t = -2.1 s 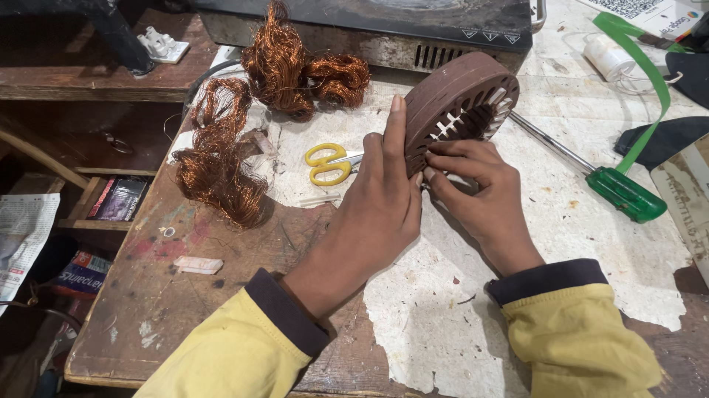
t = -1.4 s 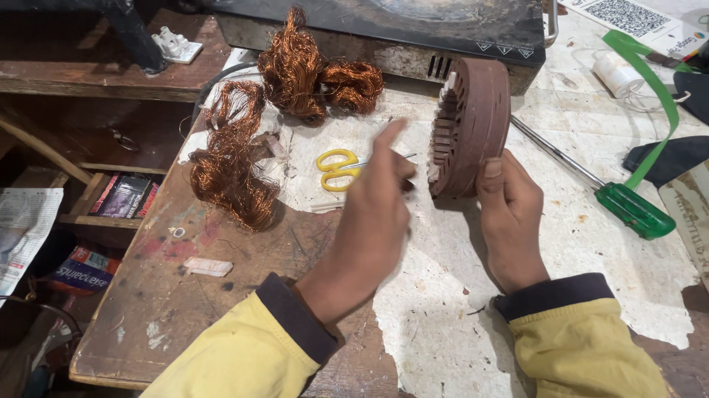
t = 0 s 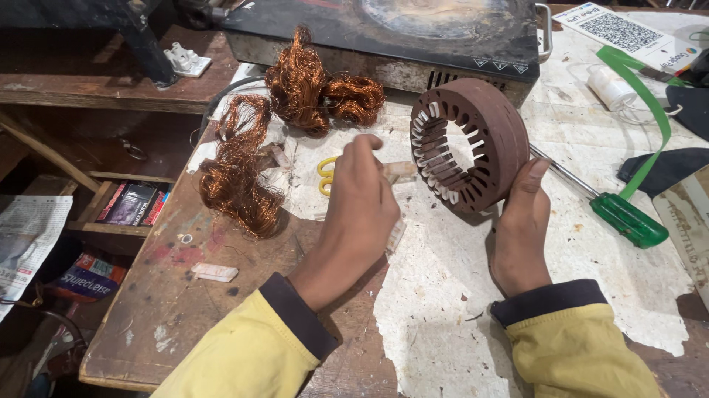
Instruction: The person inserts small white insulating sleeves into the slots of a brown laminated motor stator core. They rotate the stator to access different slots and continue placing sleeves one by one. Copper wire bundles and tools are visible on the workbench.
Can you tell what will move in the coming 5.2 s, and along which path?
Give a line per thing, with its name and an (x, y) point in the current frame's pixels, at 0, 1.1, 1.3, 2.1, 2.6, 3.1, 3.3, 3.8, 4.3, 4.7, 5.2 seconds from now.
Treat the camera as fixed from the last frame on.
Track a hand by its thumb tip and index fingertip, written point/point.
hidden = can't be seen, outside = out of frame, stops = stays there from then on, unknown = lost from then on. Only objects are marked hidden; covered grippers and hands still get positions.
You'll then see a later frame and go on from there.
brown laminated stator core: (469, 145) (462, 141) (461, 141) (471, 157) (464, 147) (456, 144) (455, 143) (454, 145) (448, 154) stops
left hand: (382, 175)/(380, 152) (384, 179)/(381, 151) (388, 175)/(377, 134) (404, 160)/(395, 126) (385, 165)/(397, 103) (388, 160)/(391, 103) (395, 160)/(390, 103) (372, 152)/(384, 96) (321, 106)/(327, 94) (410, 180)/(405, 121) (381, 183)/(370, 136)
right hand: (543, 161)/(489, 153) (454, 178)/(479, 165) (454, 174)/(484, 167) (502, 172)/(556, 133) (498, 162)/(541, 132) (483, 163)/(522, 119) (481, 163)/(520, 120) (481, 166)/(521, 124) (496, 170)/(537, 113) (448, 195)/(496, 119) (457, 187)/(496, 112)

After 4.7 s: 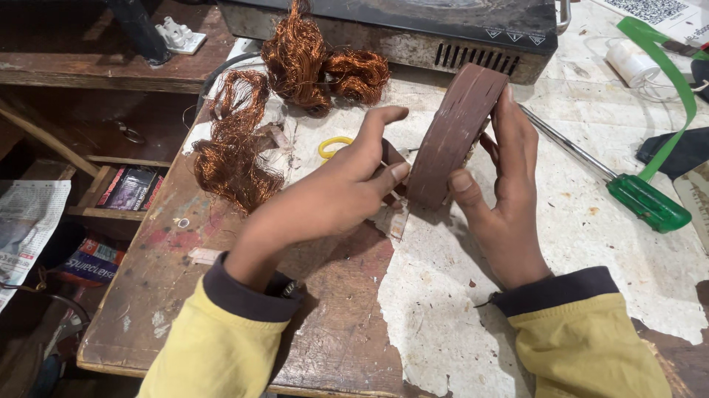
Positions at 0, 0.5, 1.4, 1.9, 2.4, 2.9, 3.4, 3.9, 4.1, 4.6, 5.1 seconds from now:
brown laminated stator core: (456, 137) (459, 134) (458, 132) (466, 123) (458, 123) (459, 124) stops
left hand: (415, 162)/(411, 100) (385, 166)/(374, 117) (397, 117)/(379, 99) (420, 146)/(412, 78) (405, 144)/(401, 75) (406, 153)/(404, 74) (393, 153)/(396, 81) (402, 148)/(403, 81) stops
right hand: (456, 177)/(507, 97) (465, 169)/(507, 90) (461, 160)/(500, 95) (485, 140)/(564, 106) (478, 144)/(513, 109) (476, 147)/(512, 115) (478, 147)/(514, 115) stops

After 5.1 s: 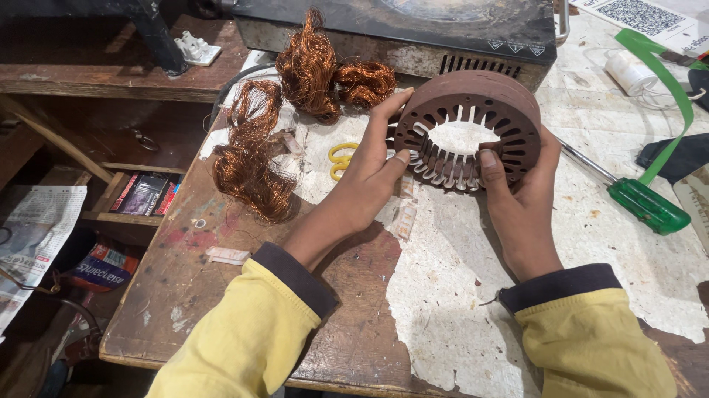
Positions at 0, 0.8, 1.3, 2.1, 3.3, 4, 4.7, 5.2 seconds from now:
left hand: (408, 156)/(411, 93) (413, 159)/(407, 91) (405, 164)/(396, 98) (392, 162)/(434, 124) (399, 154)/(387, 80) (387, 151)/(395, 83) (395, 155)/(396, 96) (382, 138)/(386, 104)

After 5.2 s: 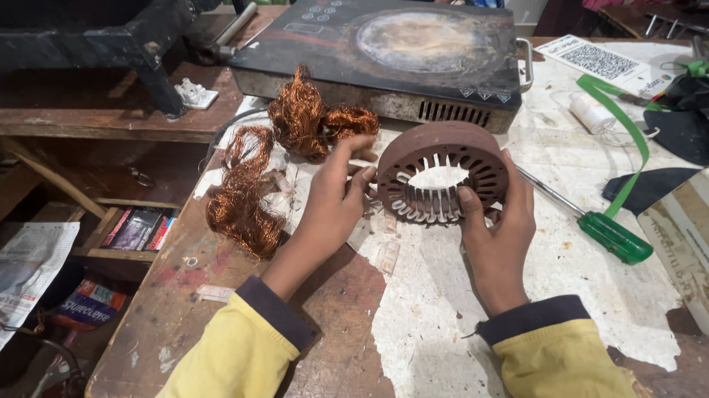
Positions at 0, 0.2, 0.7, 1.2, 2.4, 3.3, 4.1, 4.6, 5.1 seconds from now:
small white insulating sleeve: hidden hidden hidden hidden (407, 213) (408, 206) (404, 205) (416, 209) (418, 204)
left hand: (370, 173)/(374, 141) (369, 179)/(388, 158) (377, 182)/(393, 178) (384, 193)/(397, 186) (402, 216)/(403, 196) (392, 209)/(404, 189) (381, 210)/(405, 188) (400, 216)/(421, 193) (420, 228)/(431, 210)
right hand: (460, 187)/(502, 150) (455, 187)/(500, 144) (466, 182)/(505, 149) (482, 183)/(498, 193) (446, 208)/(450, 207) (445, 207)/(449, 201) (438, 210)/(444, 201) (468, 199)/(455, 204) (457, 199)/(458, 185)

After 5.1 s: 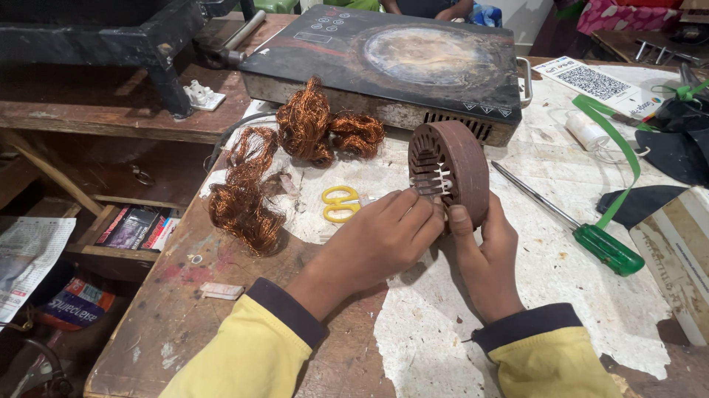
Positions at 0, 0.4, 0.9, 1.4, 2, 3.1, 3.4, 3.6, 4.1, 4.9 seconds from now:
brown laminated stator core: (449, 177) (451, 178) (448, 178) (445, 175) (445, 173) (438, 177) (439, 180) (440, 187) stops
left hand: (419, 236)/(430, 218) (419, 237)/(429, 219) (397, 206)/(404, 202) (376, 197)/(396, 157) (382, 188)/(390, 158) (410, 179)/(413, 132) (403, 195)/(423, 150) (407, 208)/(428, 168) (416, 218)/(427, 213) (401, 208)/(411, 213)
right hand: (455, 209)/(456, 195) (460, 207)/(464, 191) (453, 206)/(460, 192) (472, 200)/(480, 174) (435, 212)/(484, 163) (470, 194)/(461, 171) (463, 194)/(471, 182) (458, 200)/(470, 188) (464, 204)/(469, 197) (451, 206)/(465, 200)

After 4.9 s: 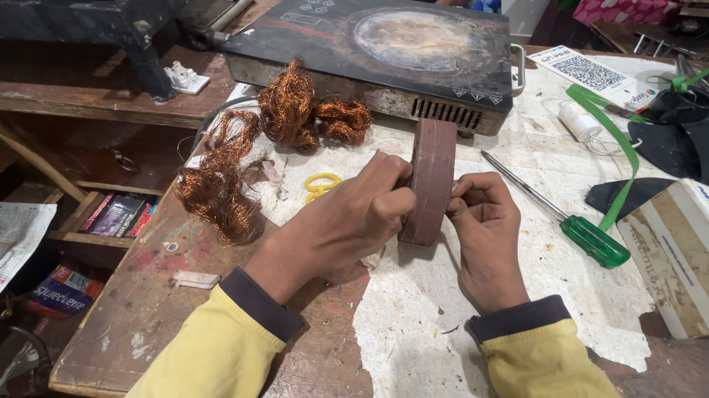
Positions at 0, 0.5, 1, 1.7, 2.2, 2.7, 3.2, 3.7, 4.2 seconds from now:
brown laminated stator core: (429, 181) (411, 170) (419, 164) (416, 172) (406, 176) (447, 164) (442, 164) (440, 176) (443, 167)
left hand: (390, 197)/(398, 203) (385, 201)/(394, 175) (412, 207)/(435, 162) (399, 216)/(384, 155) (393, 220)/(383, 144) (430, 213)/(447, 148) (422, 199)/(448, 146) (402, 187)/(422, 122) (418, 207)/(438, 161)
right hand: (441, 197)/(455, 190) (446, 197)/(436, 176) (442, 199)/(453, 174) (435, 209)/(452, 184) (424, 217)/(458, 190) (472, 195)/(492, 180) (471, 198)/(485, 183) (460, 198)/(477, 181) (474, 197)/(494, 172)

